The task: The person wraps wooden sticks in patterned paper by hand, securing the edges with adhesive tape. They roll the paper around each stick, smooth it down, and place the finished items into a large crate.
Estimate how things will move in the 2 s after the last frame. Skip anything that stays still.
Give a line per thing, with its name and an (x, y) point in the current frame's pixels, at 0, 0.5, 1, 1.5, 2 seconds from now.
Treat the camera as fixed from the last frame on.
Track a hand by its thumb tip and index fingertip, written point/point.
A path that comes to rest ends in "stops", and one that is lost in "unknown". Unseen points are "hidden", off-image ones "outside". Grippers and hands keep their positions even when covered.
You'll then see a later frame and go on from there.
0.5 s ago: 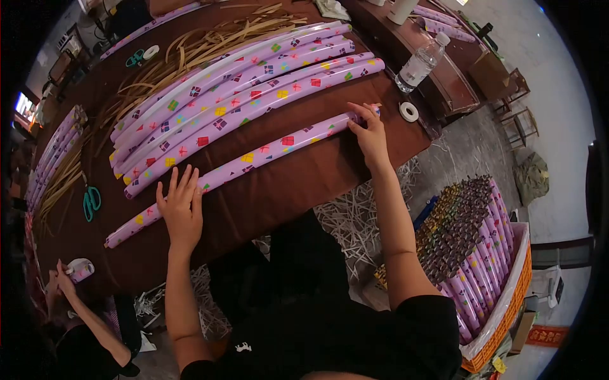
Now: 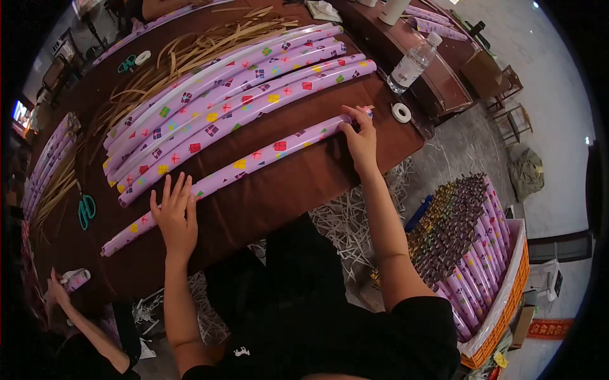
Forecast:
stick wrapped in purple patterned paper: (236, 170) (238, 169) (228, 174) (213, 183) (199, 189)
left hand: (190, 196)/(188, 178) (191, 196)/(188, 178) (192, 196)/(189, 178) (159, 210)/(142, 194) (115, 242)/(101, 231)
right hand: (341, 124)/(344, 108) (301, 149)/(314, 114) (353, 120)/(354, 100) (347, 121)/(346, 105) (345, 119)/(343, 104)

